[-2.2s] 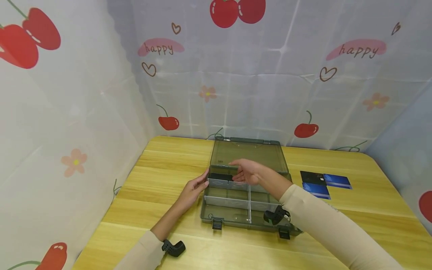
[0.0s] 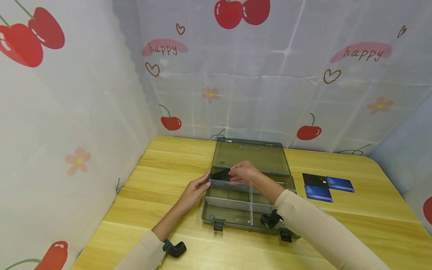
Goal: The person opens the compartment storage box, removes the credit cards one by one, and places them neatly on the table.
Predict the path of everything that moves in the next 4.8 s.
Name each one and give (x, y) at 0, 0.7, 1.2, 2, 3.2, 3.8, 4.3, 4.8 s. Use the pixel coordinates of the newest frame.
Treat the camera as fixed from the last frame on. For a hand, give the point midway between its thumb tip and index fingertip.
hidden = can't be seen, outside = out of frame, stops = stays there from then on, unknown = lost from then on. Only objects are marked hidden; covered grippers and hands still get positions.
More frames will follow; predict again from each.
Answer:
black credit card: (222, 175) (223, 174) (226, 172) (232, 172) (240, 174) (247, 176) (255, 178) (264, 176)
right hand: (231, 173) (233, 171) (238, 169) (244, 169) (254, 170) (262, 172) (270, 174) (279, 172)

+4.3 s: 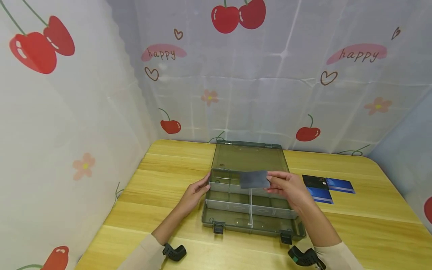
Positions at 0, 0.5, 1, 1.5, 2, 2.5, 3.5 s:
black credit card: (254, 179) (264, 178) (276, 174) (285, 171) (297, 169) (307, 169) (325, 171)
right hand: (269, 175) (278, 174) (288, 170) (300, 168) (312, 167) (322, 166) (340, 170)

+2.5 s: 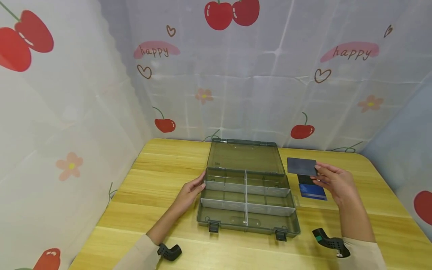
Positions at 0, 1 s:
black credit card: (302, 167) (319, 169)
right hand: (316, 164) (333, 168)

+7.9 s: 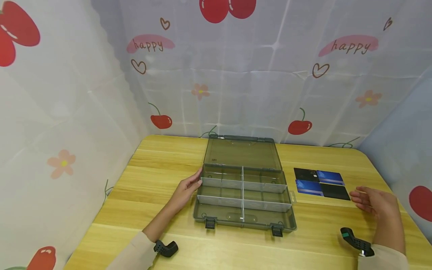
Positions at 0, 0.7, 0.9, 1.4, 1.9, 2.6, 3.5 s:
right hand: (360, 186) (357, 168) (353, 167) (347, 177) (334, 192) (331, 198) unknown

